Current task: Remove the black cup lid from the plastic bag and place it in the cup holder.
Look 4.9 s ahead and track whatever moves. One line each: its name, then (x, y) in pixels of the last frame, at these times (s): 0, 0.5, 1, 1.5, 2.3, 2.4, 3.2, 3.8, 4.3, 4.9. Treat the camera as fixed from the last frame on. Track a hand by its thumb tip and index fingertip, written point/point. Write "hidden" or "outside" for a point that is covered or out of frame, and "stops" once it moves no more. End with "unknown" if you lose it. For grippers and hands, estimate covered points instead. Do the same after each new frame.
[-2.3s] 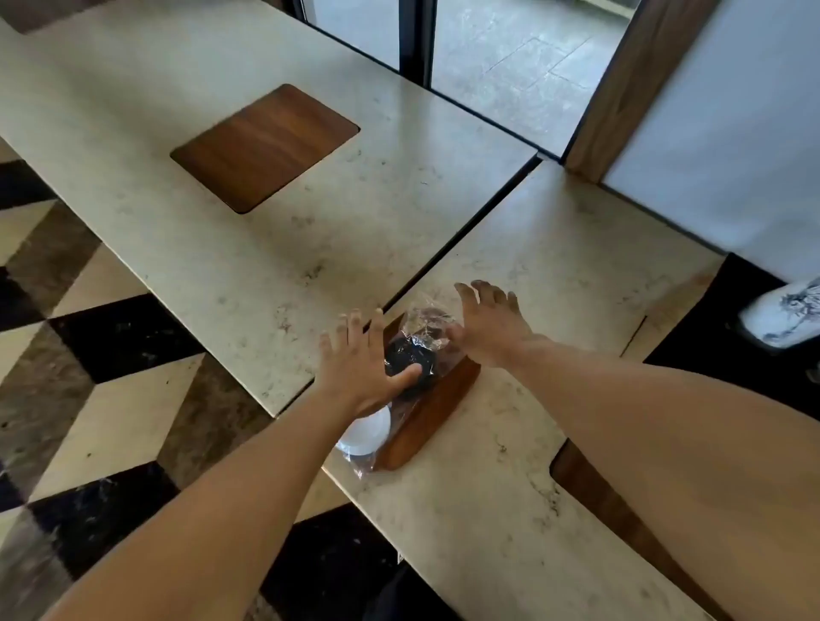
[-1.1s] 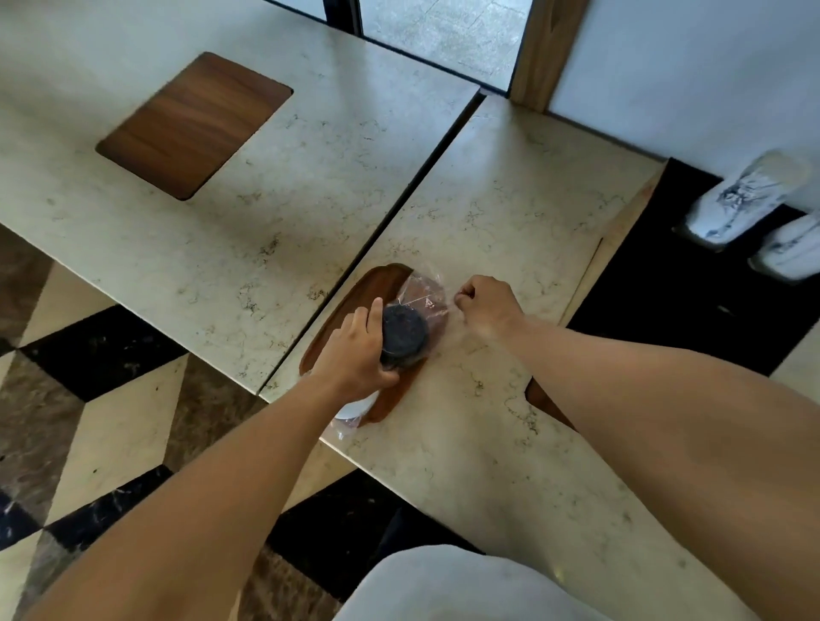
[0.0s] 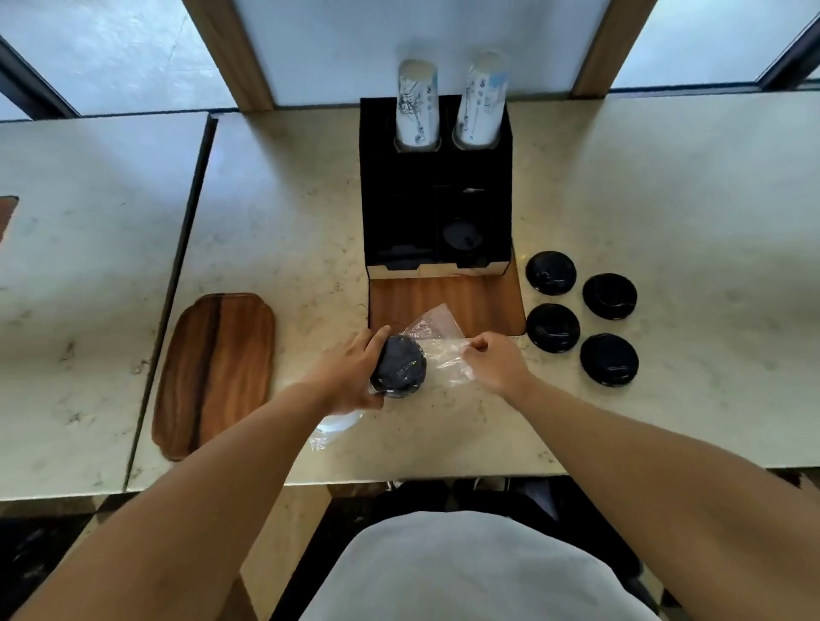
clear plastic bag: (407, 369) (422, 378) (424, 369) (411, 369) (424, 369) (428, 366) (420, 368) (412, 370) (409, 371) (402, 373)
black cup lid: (397, 365) (411, 372) (414, 368) (422, 372) (427, 376) (427, 375) (424, 372) (413, 372) stops
white cup lid: (337, 416) (351, 418) (348, 397) (344, 371) stops
left hand: (387, 404)/(385, 325) (398, 408)/(401, 335) (431, 388)/(414, 323) (444, 386)/(434, 342) (443, 386)/(432, 348) (443, 385)/(433, 348) (447, 393)/(434, 338) (409, 407)/(384, 343) (407, 407)/(378, 351) (400, 398)/(380, 368)
right hand: (469, 350)/(468, 358) (482, 365)/(484, 374) (478, 347)/(487, 341) (459, 349)/(467, 341) (480, 334)/(483, 342) (489, 332)/(492, 340) (482, 328)/(479, 329) (477, 344)/(470, 351) (462, 353)/(450, 349) (446, 361)/(440, 362)

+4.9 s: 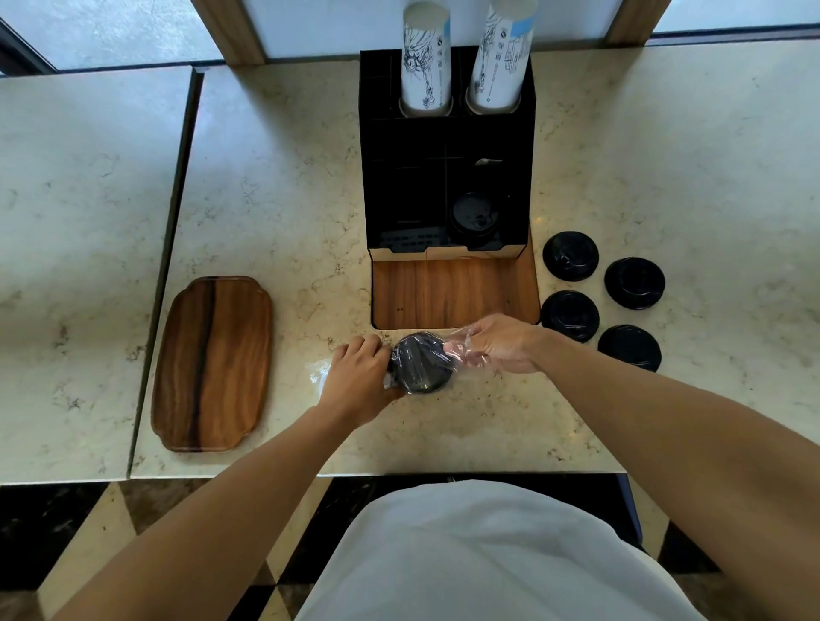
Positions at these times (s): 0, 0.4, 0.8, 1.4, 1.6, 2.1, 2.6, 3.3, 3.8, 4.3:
clear plastic bag: (407, 366) (406, 365) (403, 363) (405, 354) (405, 353) (407, 357) (412, 362) (412, 362) (421, 342) (408, 346)
black cup lid: (422, 362) (428, 361) (445, 354) (463, 330) (475, 315) (484, 275) (451, 264) (445, 276) (478, 223) (480, 188)
left hand: (405, 390)/(385, 357) (406, 387)/(386, 361) (401, 390)/(382, 354) (393, 386)/(369, 349) (392, 384)/(369, 345) (412, 375)/(379, 325) (439, 266)/(424, 271) (428, 273)/(424, 270) (445, 362)/(418, 303) (404, 385)/(396, 319)
right hand: (455, 354)/(448, 356) (446, 357)/(448, 358) (465, 349)/(462, 350) (481, 318)/(479, 314) (493, 303)/(491, 303) (501, 286)/(494, 286) (459, 288)/(455, 291) (466, 283)/(461, 286) (493, 239)/(491, 241) (490, 200)/(494, 210)

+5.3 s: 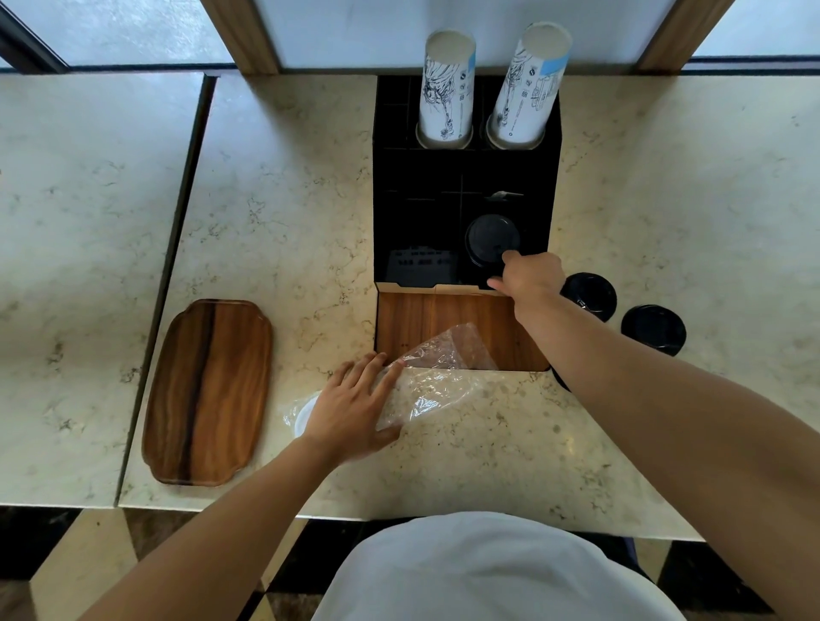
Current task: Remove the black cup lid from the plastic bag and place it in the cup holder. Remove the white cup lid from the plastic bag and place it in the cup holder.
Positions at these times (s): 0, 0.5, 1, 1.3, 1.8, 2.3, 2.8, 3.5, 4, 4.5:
clear plastic bag: (410, 388) (413, 388) (405, 397) (390, 397) (386, 401) (404, 398) (412, 397) (410, 395) (406, 393) (403, 391)
white cup lid: (307, 417) (307, 417) (308, 425) (345, 432) (341, 431) (356, 421) (373, 416) (370, 413) stops
left hand: (405, 425)/(396, 361) (405, 425)/(397, 358) (404, 430)/(388, 361) (382, 447)/(349, 376) (358, 473)/(321, 390) (349, 462)/(324, 398) (351, 444)/(341, 395) (387, 448)/(341, 381) (378, 453)/(343, 387) (381, 451)/(343, 385)
right hand: (507, 252)/(511, 267) (515, 253)/(514, 268) (473, 348)/(461, 355) (476, 348)/(465, 354) (450, 377)/(429, 375) (439, 389)/(414, 382) (421, 396)/(406, 391) (408, 374)/(403, 380) (393, 395)/(394, 396) (397, 393)/(401, 397)

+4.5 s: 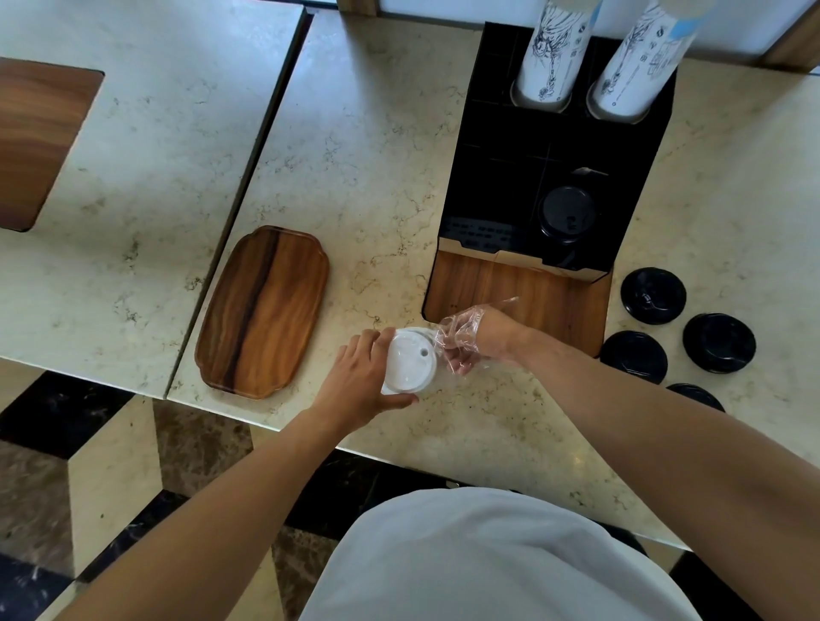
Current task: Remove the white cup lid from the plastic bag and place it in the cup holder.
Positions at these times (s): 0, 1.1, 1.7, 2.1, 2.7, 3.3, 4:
clear plastic bag: (446, 348) (432, 355) (403, 380) (394, 389) (391, 389) (406, 427) (423, 388)
white cup lid: (407, 360) (403, 350) (420, 356) (448, 360) (475, 339) (482, 345) (497, 325)
left hand: (414, 400)/(389, 331) (401, 392)/(379, 328) (399, 395)/(364, 332) (390, 395)/(352, 334) (384, 400)/(342, 336) (417, 384)/(430, 362) (420, 385)/(431, 348)
right hand: (441, 348)/(443, 354) (428, 344)/(421, 335) (436, 347)/(440, 335) (467, 354)/(463, 344) (494, 333)/(493, 324) (487, 324)/(496, 328) (513, 318)/(519, 320)

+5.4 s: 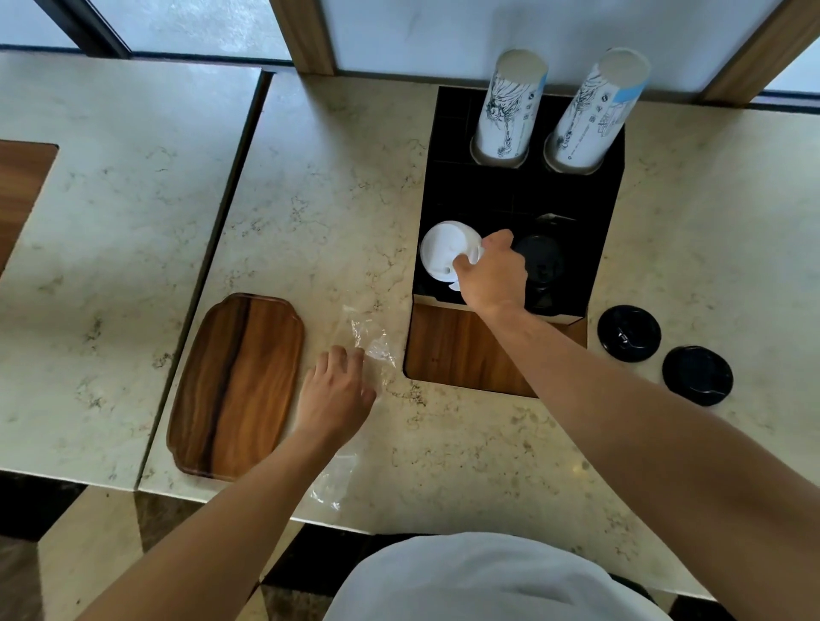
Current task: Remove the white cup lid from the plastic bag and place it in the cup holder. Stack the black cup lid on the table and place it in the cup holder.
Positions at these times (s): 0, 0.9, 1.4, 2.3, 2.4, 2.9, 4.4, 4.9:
black cup lid: (621, 387) (621, 387) (621, 387) (621, 387) (621, 387) (621, 387) (600, 392) (569, 390)
left hand: (366, 386)/(355, 355) (432, 280)/(444, 273) (432, 282)/(441, 274) (426, 278)/(424, 266) (431, 280)/(433, 271) (456, 324)/(464, 331) (582, 408)/(595, 410) (578, 399)/(573, 400)
right hand: (462, 257)/(490, 244) (468, 252)/(491, 250) (466, 268)/(481, 263) (471, 282)/(480, 268) (475, 277)/(481, 264) (505, 320)/(513, 305) (644, 429)/(650, 395) (616, 418)/(624, 395)

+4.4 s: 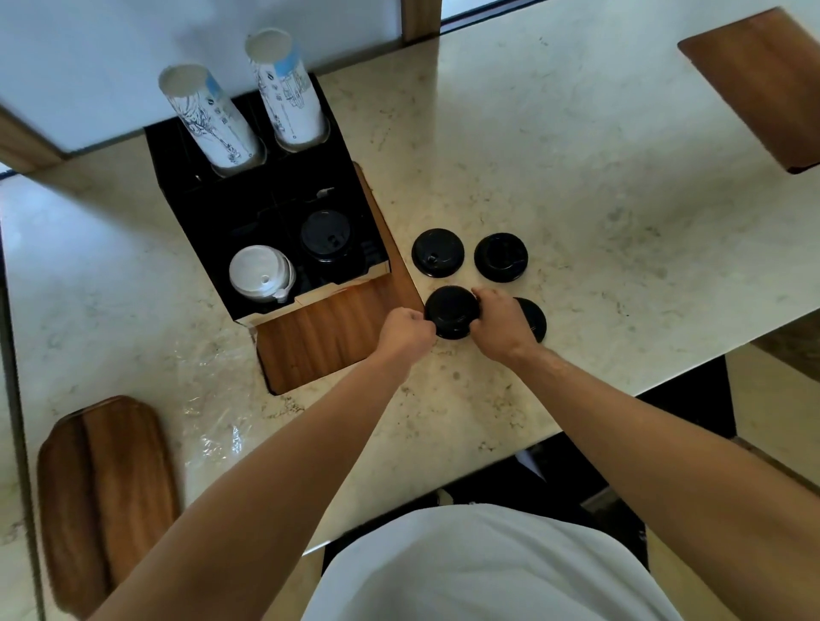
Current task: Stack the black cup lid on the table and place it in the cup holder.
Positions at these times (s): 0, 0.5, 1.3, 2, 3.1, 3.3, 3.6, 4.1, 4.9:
black cup lid: (451, 311) (427, 324) (405, 338) (388, 338) hidden hidden hidden hidden hidden
black cup lid: (528, 320) (528, 320) (507, 322) (388, 340) (379, 322) (377, 315) (369, 311) (369, 315) hidden
black cup lid: (437, 252) (437, 252) (437, 252) (437, 252) (437, 252) (437, 252) (432, 250) (424, 244) (363, 349)
left hand: (427, 333)/(431, 328) (418, 328)/(414, 330) (394, 353)/(394, 346) (361, 363)/(379, 349) (358, 329)/(368, 327) (357, 322)/(366, 321) (350, 319)/(357, 314) (349, 321)/(357, 318) (336, 358)/(356, 354)
right hand: (480, 321)/(475, 292) (452, 325)/(454, 304) (488, 341)/(515, 298) (375, 368)/(389, 312) (405, 297)/(399, 297) (426, 274)/(428, 256) (425, 272)/(434, 229) (417, 266)/(431, 220) (367, 378)/(355, 310)

